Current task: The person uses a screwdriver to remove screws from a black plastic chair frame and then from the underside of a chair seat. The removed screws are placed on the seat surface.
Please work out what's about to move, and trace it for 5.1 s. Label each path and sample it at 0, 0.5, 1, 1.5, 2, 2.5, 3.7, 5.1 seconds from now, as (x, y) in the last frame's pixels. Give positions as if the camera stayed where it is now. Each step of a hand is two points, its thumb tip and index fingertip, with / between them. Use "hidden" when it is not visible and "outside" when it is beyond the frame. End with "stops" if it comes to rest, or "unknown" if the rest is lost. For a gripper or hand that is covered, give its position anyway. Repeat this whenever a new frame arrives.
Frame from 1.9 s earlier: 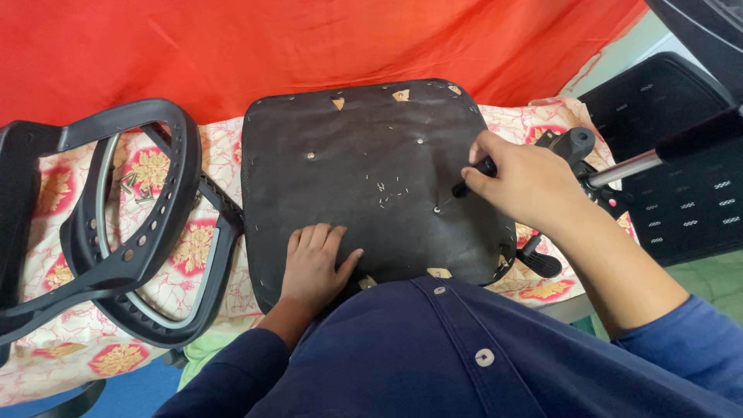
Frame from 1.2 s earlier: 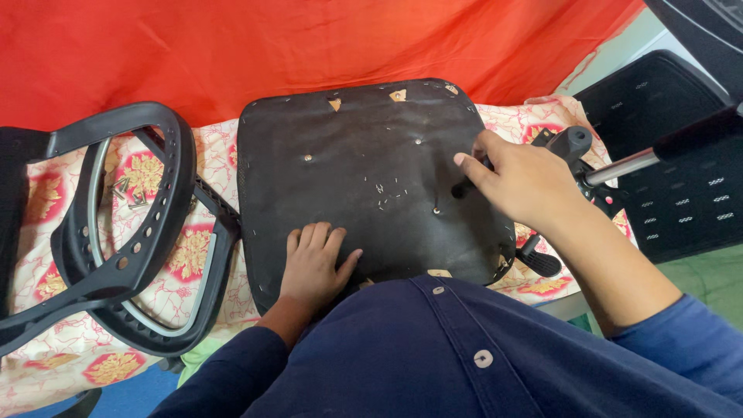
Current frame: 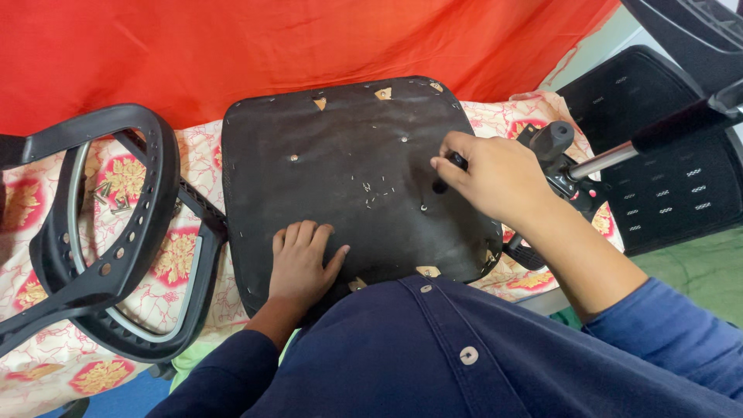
black-handled screwdriver: (443, 182) (442, 183) (447, 183) (447, 179) (457, 178) (461, 178) (455, 185) (452, 187)
left hand: (346, 250)/(329, 229) (344, 250)/(328, 230) (341, 243)/(320, 226) (339, 244)/(320, 227) (302, 233)/(260, 216) (281, 234)/(238, 221) (281, 236)/(241, 223) (279, 241)/(239, 229)
right hand: (434, 166)/(450, 162) (438, 165)/(459, 149) (446, 166)/(460, 163) (465, 144)/(448, 147) (475, 143)/(462, 148) (474, 141)/(463, 140) (455, 154)/(456, 154) (467, 150)/(450, 161)

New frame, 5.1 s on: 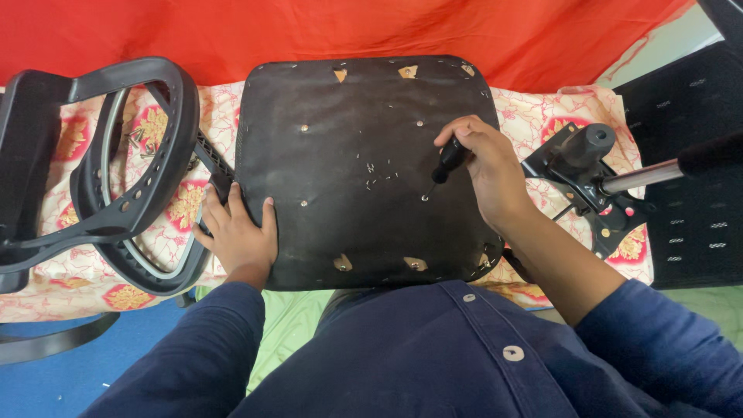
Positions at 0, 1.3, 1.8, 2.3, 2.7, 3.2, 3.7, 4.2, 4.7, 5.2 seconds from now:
black-handled screwdriver: (442, 171) (441, 179) (444, 180) (436, 185) (433, 188) (440, 180) (435, 181) (426, 170) (435, 169) (439, 172)
right hand: (464, 132)/(446, 142) (450, 158)/(460, 158) (449, 172)/(459, 149) (439, 176)/(455, 156) (425, 176)/(438, 165) (443, 177)/(461, 150) (439, 178)/(454, 150) (424, 166)/(451, 142) (433, 150)/(462, 144) (443, 159)/(470, 157)

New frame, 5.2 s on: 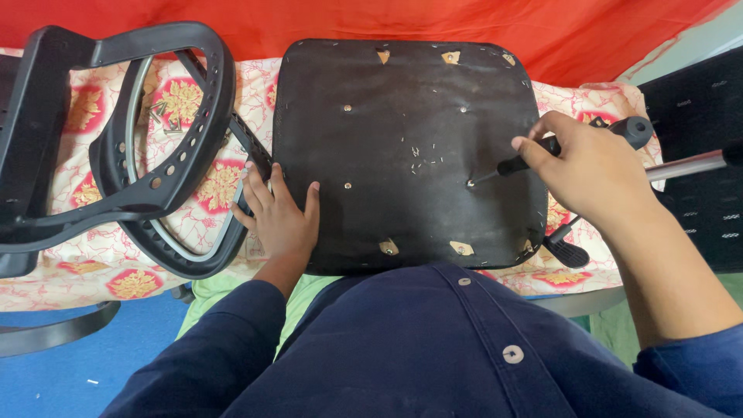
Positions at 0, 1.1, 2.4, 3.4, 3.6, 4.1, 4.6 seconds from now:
right hand: (521, 151)/(544, 151) (519, 158)/(548, 135) (517, 154)/(542, 134) (513, 144)/(538, 144) (514, 155)/(540, 135) (513, 149)/(533, 130) (508, 147)/(539, 137)

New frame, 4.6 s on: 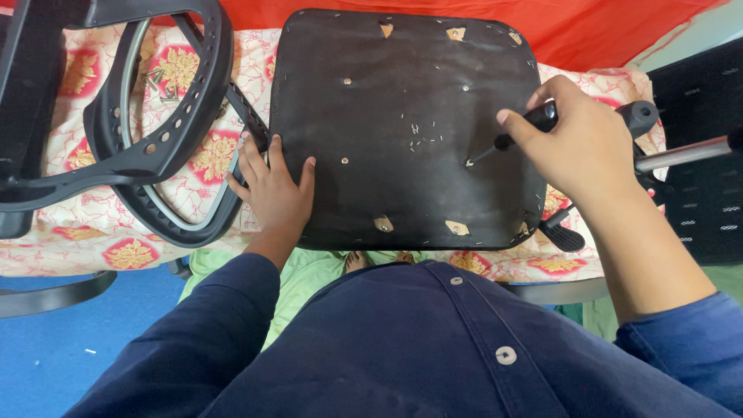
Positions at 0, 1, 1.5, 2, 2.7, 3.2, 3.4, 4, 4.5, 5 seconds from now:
black-handled screwdriver: (507, 139) (500, 136) (502, 134) (504, 133) (506, 133) (505, 134) (508, 140) (510, 151) (506, 151) (515, 158)
left hand: (312, 161)/(274, 138) (309, 161)/(271, 137) (309, 160)/(271, 137) (309, 160)/(270, 137) (307, 159)/(269, 136) (305, 160)/(268, 135) (303, 160)/(268, 139) (313, 146)/(315, 169) (309, 143)/(314, 167) (310, 140)/(316, 168)
right hand: (509, 123)/(540, 114) (501, 115)/(520, 111) (508, 113)/(532, 105) (511, 109)/(529, 103) (507, 112)/(539, 106) (505, 123)/(526, 103) (514, 120)/(519, 119) (513, 139)/(545, 113) (505, 138)/(517, 134) (517, 149)/(536, 130)

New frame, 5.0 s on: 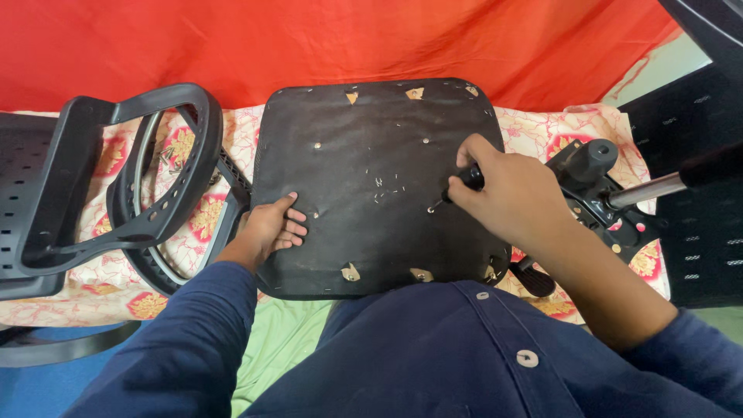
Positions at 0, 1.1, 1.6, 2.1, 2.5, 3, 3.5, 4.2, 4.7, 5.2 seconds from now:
black-handled screwdriver: (453, 192) (444, 186) (443, 185) (443, 186) (441, 187) (441, 190) (445, 185) stops
right hand: (450, 184)/(468, 164) (431, 172)/(445, 171) (436, 183)/(454, 158) (435, 184)/(458, 155) (431, 171)/(451, 162) (430, 176)/(450, 174) (435, 174)/(457, 163) (436, 174)/(463, 159) (437, 181)/(447, 155) (446, 186)/(461, 149)

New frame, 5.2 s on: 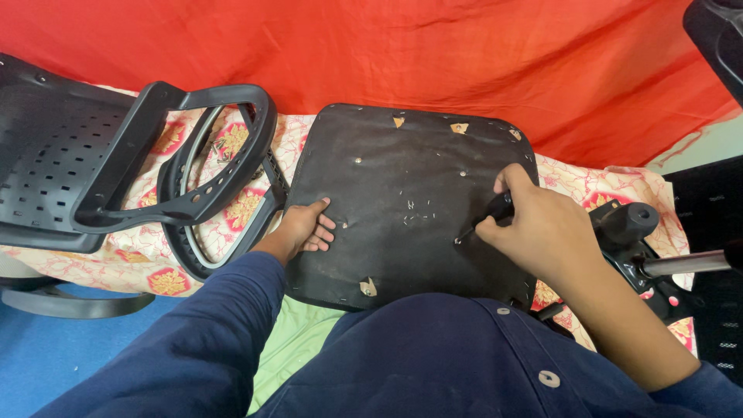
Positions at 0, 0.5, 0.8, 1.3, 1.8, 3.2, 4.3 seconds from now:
black-handled screwdriver: (485, 217) (486, 221) (486, 222) (465, 217) (459, 215) (469, 210) (468, 211)
right hand: (484, 222)/(505, 191) (489, 209)/(516, 191) (484, 209)/(513, 202) (456, 201)/(478, 207) (452, 196)/(477, 194) (471, 201)/(497, 193) (470, 188)/(493, 200)

